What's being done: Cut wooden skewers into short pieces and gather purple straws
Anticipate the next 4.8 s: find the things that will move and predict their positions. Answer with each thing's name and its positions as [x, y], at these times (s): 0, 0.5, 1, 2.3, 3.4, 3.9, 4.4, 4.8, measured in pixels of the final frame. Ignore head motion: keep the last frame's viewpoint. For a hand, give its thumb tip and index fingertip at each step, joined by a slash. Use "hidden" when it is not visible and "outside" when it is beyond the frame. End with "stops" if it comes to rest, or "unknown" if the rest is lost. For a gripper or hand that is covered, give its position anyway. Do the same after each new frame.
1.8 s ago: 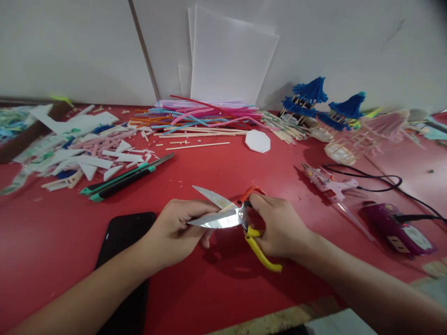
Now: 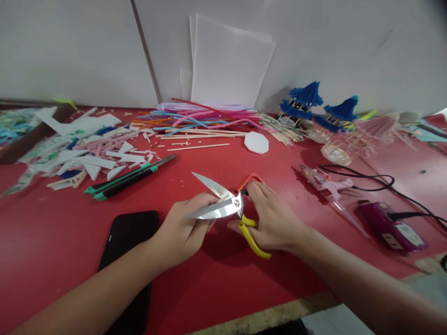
scissors with red and yellow handles: [237, 203] [241, 196] [249, 175] [256, 177] stops
short wooden skewer piece: [221, 200] [172, 165] [221, 194] hidden [206, 193] [204, 192] [202, 191] [205, 188]
long wooden skewer: [198, 147] [198, 147] [198, 147] [198, 147] [198, 147] [195, 147] [214, 163] [230, 159]
left hand: [211, 212]/[216, 220] [178, 175]/[185, 181] [212, 202]/[216, 199] [217, 217]/[224, 210] [205, 192]/[208, 184] [207, 190]/[209, 184] [202, 184]/[200, 174] [205, 189]/[203, 178]
right hand: [238, 219]/[244, 204] [236, 222]/[243, 197] [263, 188]/[261, 179] [233, 221]/[229, 224] [136, 127]/[127, 116] [207, 148]/[200, 151] [214, 165]/[213, 164] [241, 170]/[233, 155]

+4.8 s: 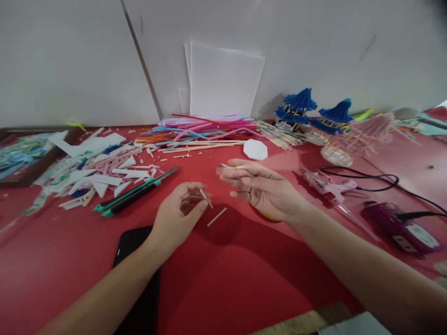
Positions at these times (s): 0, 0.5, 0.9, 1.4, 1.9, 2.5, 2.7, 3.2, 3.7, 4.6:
long wooden skewer: [228, 173] [228, 165] [214, 166] [205, 172] [196, 175] [213, 173] [211, 175] [217, 170] [211, 174] [208, 170]
left hand: [207, 201]/[205, 190] [205, 203]/[208, 196] [204, 205]/[208, 198] [206, 204]/[206, 195] [208, 204]/[209, 201] [208, 206]/[209, 203] [206, 206]/[209, 205] [209, 204]/[210, 207] [212, 206]/[204, 193] [214, 203]/[209, 185]
right hand: [241, 181]/[231, 167] [220, 185]/[210, 188] [213, 195]/[208, 193] [216, 202]/[207, 201] [218, 201]/[208, 199] [214, 203]/[211, 200] [214, 202]/[211, 201] [214, 201]/[211, 203] [212, 203]/[212, 204] [224, 198]/[220, 182]

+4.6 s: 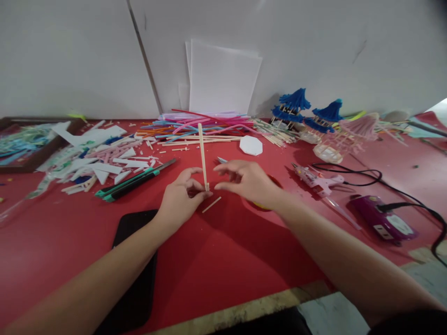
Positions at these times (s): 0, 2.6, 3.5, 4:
scissors with red and yellow handles: [248, 176] [242, 185] stops
short wooden skewer piece: [208, 189] hidden hidden [205, 180]
long wooden skewer: [203, 157] [212, 161] [215, 153] [214, 144]
left hand: [209, 192]/[205, 175] [210, 194]/[206, 184] [211, 192]/[205, 185] [205, 184]/[198, 179]
right hand: [218, 186]/[215, 172] [246, 196]/[253, 180] [247, 192]/[255, 184] [237, 195]/[254, 191]

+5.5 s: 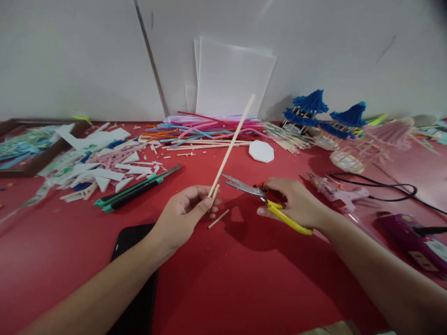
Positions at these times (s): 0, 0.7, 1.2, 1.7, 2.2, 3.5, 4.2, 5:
scissors with red and yellow handles: [260, 194] [255, 178] [257, 176] [242, 196] [263, 174] stops
short wooden skewer piece: [215, 194] [206, 194] [209, 205] [212, 214] [212, 214] hidden [211, 198] [215, 198]
long wooden skewer: [230, 149] [204, 147] [221, 186] [224, 189] [224, 189] [231, 164] [218, 154] [218, 161]
left hand: [215, 199]/[216, 195] [209, 191]/[208, 192] [214, 205]/[206, 193] [213, 198]/[212, 205] [157, 159]/[135, 138] [210, 195]/[211, 189] [209, 194]/[206, 186] [212, 197]/[217, 192]
right hand: [258, 211]/[266, 200] [260, 190]/[267, 178] [263, 192]/[270, 172] [252, 208]/[254, 187] [266, 187]/[274, 174] [279, 173]/[277, 171] [214, 193]/[212, 186] [214, 204]/[212, 205]

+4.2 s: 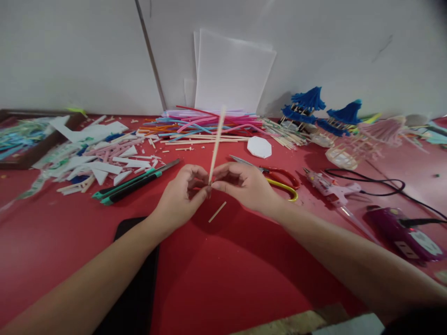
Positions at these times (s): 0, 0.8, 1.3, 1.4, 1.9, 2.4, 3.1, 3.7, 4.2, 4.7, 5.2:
scissors with red and yellow handles: [261, 171] [261, 171] [261, 171] [261, 171] [261, 171] [257, 180] [252, 191] [246, 190] [245, 189] [244, 187] [268, 155]
long wooden skewer: [217, 147] [216, 155] [211, 154] [210, 154] [212, 155] [203, 155] [216, 162] [217, 160] [215, 157] [210, 156] [268, 91]
left hand: [208, 188]/[205, 179] [210, 190]/[215, 186] [212, 192]/[212, 190] [214, 193]/[212, 192] [217, 194]/[213, 194] [215, 193]/[210, 195] [214, 196]/[210, 198] [212, 197]/[213, 196] [211, 198]/[212, 197] [209, 197]/[211, 196] [215, 194]/[212, 195]
right hand: [213, 185]/[211, 179] [212, 198]/[210, 198] [212, 199]/[213, 202] stops

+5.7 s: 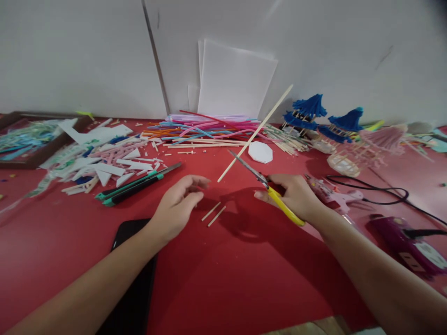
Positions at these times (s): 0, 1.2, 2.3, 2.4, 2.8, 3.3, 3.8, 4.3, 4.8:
scissors with red and yellow handles: [264, 181] [241, 207] [240, 207] [240, 208] [241, 212] [240, 208] [241, 208] [242, 213] [243, 212]
long wooden skewer: [254, 135] [269, 172] [271, 179] [272, 179] [269, 178] [269, 178] [273, 180] [278, 189] [274, 182]
left hand: [204, 191]/[210, 186] [216, 210]/[220, 212] [217, 211]/[225, 212] [218, 211]/[225, 213] [210, 211]/[223, 217] [219, 213]/[225, 217] [218, 212]/[227, 215] [219, 213]/[227, 221] [222, 216]/[225, 224]
right hand: [255, 195]/[274, 196] [246, 219]/[247, 208] [247, 221]/[246, 207] [247, 221]/[246, 208] [250, 225]/[250, 214] [250, 221]/[248, 208] [249, 220]/[248, 207] [251, 222]/[246, 206] [253, 222]/[251, 212]

